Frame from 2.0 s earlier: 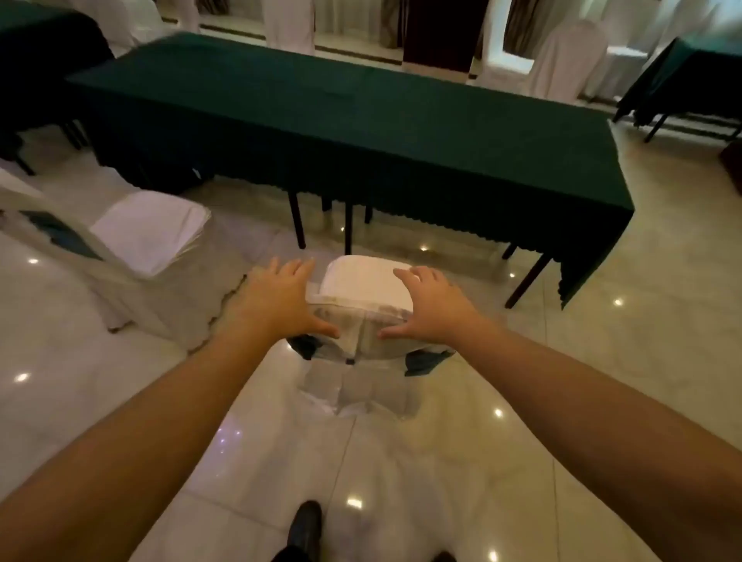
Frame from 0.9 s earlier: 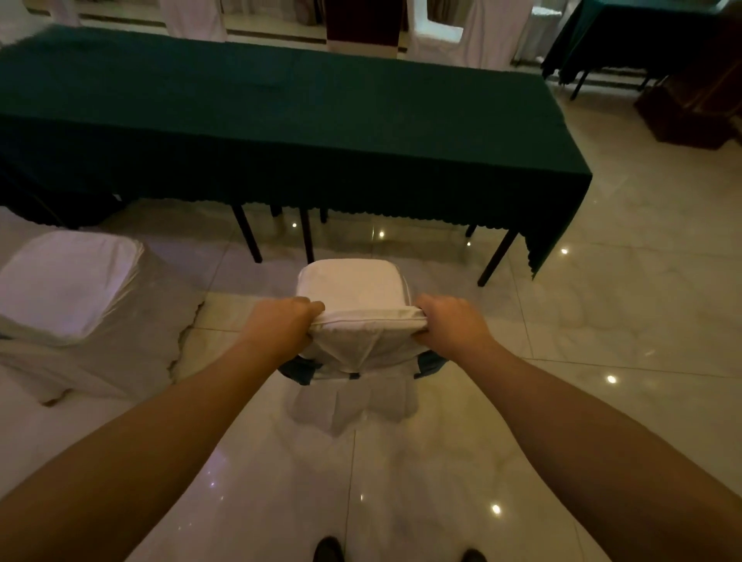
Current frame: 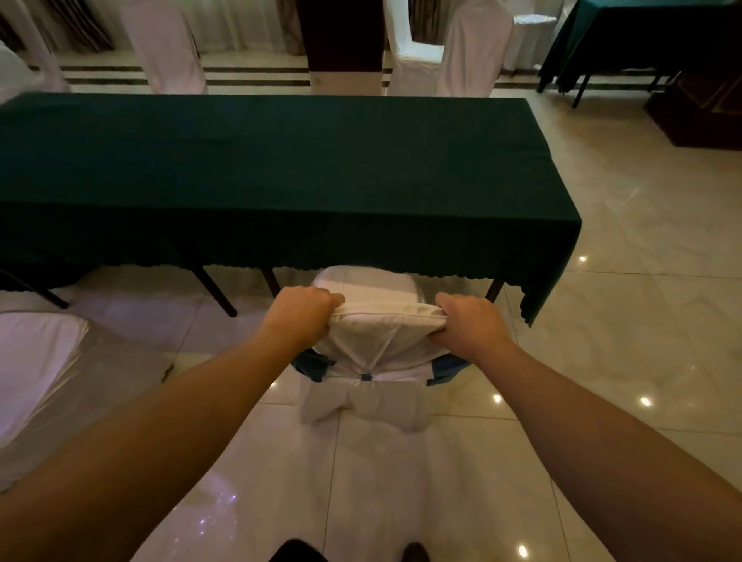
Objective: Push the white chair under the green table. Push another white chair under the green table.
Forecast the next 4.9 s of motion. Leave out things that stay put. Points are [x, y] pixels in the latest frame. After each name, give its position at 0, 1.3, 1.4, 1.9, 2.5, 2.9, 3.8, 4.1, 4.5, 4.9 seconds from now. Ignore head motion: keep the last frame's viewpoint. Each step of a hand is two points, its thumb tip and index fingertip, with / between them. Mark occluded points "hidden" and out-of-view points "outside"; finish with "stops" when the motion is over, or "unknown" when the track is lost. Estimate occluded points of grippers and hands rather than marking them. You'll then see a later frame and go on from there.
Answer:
white covered chair with blue sash: [373, 345] [395, 283] [396, 285] [397, 304] [387, 305] stops
left hand: [335, 322]/[337, 304] [357, 220]/[357, 208] [360, 226]/[358, 212] [363, 258]/[363, 232] [371, 231]/[348, 194] [274, 255]/[218, 218] outside outside outside outside
right hand: [429, 327]/[441, 317] [431, 221]/[441, 206] [432, 222]/[442, 208] [434, 255]/[438, 233] [395, 233]/[402, 194] [302, 246]/[291, 192] outside outside outside outside

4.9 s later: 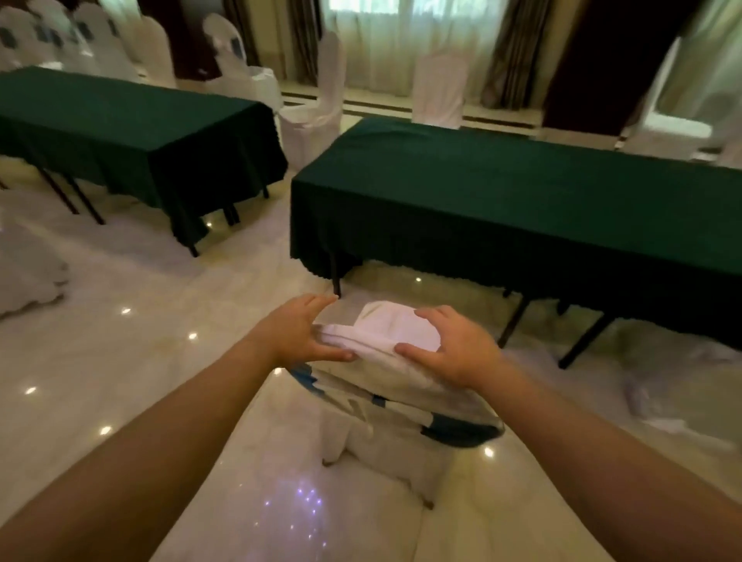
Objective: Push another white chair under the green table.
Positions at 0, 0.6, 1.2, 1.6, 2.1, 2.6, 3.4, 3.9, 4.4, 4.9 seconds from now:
white covered chair with blue sash: [385, 394] [400, 396] [382, 378] [379, 354] [400, 302] [412, 266] [413, 228] [418, 218] [417, 203] [408, 179]
left hand: [355, 352]/[338, 295] [336, 360]/[339, 328] [299, 327]/[297, 304] [308, 293]/[305, 272] [362, 233]/[357, 220] [382, 203]/[377, 193] [392, 180]/[389, 173] [402, 183]/[397, 176] [403, 190]/[405, 171] [372, 164]/[360, 138]
right hand: [396, 346]/[416, 312] [416, 400]/[437, 360] [382, 346]/[386, 318] [384, 310]/[389, 287] [429, 247]/[429, 231] [445, 211]/[445, 200] [445, 193]/[450, 181] [453, 197]/[457, 187] [443, 196]/[454, 176] [389, 150]/[400, 129]

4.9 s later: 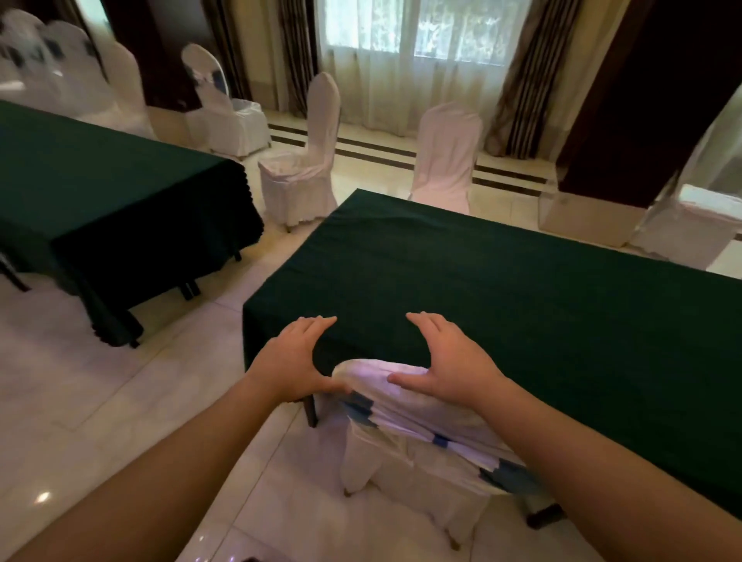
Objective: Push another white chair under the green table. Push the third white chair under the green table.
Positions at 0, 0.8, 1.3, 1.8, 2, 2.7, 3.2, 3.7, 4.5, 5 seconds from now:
left hand: [354, 391]/[334, 315] [86, 218]/[80, 183] [166, 140]/[161, 115] [249, 105]/[251, 92] [276, 90]/[281, 78] [360, 76]/[363, 66] [402, 70]/[408, 62] [450, 68]/[463, 62] [490, 79]/[510, 78] [465, 91]/[472, 100]
right hand: [388, 378]/[407, 312] [127, 209]/[160, 172] [189, 148]/[213, 129] [262, 116]/[282, 102] [287, 101]/[306, 88] [365, 82]/[383, 76] [411, 77]/[427, 71] [452, 74]/[468, 70] [480, 84]/[484, 81] [456, 87]/[444, 92]

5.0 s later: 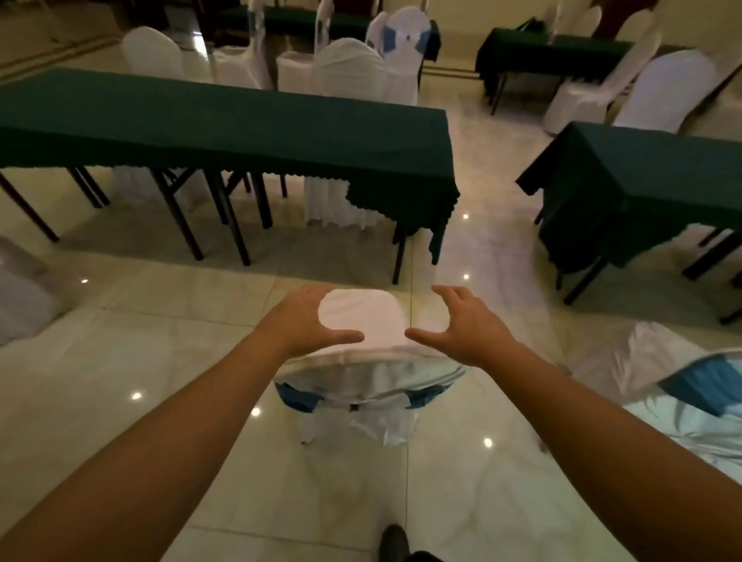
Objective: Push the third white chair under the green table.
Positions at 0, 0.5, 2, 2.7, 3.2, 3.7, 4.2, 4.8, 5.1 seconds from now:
white covered chair with blue sash: [365, 365] [361, 366] [289, 308] [298, 247] [303, 224] [304, 211] [306, 214] stops
left hand: [363, 338]/[333, 287] [344, 389]/[338, 363] [190, 267]/[178, 259] [240, 185]/[232, 175] [252, 154]/[245, 146] [257, 133]/[252, 126] [265, 141]/[262, 132] [266, 151]/[265, 139] [270, 155]/[271, 129]
right hand: [404, 331]/[432, 288] [415, 379]/[428, 355] [265, 265]/[267, 249] [294, 185]/[295, 175] [298, 155]/[300, 147] [299, 142]/[304, 136] [308, 147]/[313, 140] [309, 154]/[313, 145] [297, 153]/[305, 131]

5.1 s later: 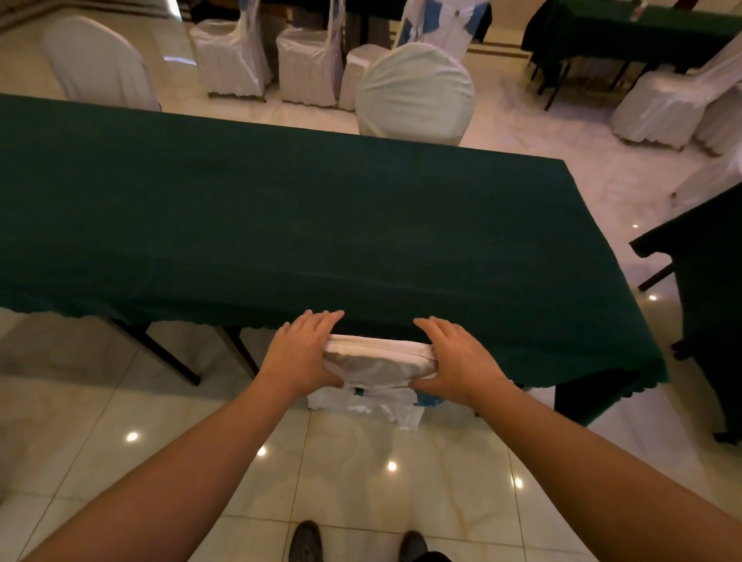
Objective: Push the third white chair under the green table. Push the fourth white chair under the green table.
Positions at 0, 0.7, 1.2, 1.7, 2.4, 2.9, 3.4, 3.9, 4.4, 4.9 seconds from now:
left hand: [344, 387]/[339, 314] [114, 500]/outside unknown
right hand: [407, 388]/[415, 321] [175, 439]/[137, 340] outside unknown

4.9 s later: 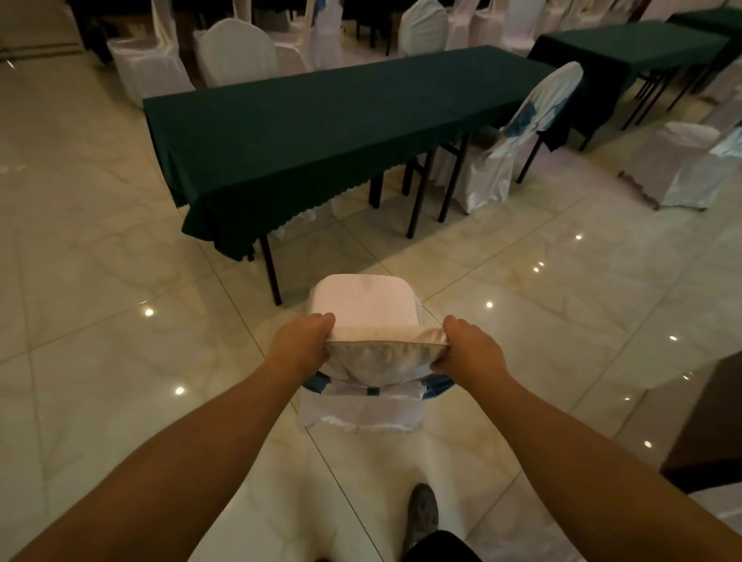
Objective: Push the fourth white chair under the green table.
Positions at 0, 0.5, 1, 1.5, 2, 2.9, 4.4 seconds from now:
white covered chair with blue sash: [369, 351] [376, 343] [387, 312] [381, 275] [370, 241] [376, 215] [367, 213]
left hand: [324, 352]/[322, 335] [354, 316]/[354, 297] [391, 264]/[396, 245] [391, 213]/[399, 197] [374, 159]/[378, 148] [388, 135]/[387, 125] [385, 134]/[374, 119]
right hand: [433, 363]/[447, 341] [448, 311]/[457, 295] [476, 259]/[484, 246] [463, 214]/[474, 203] [431, 169]/[439, 157] [429, 127]/[429, 115] [416, 127]/[410, 114]

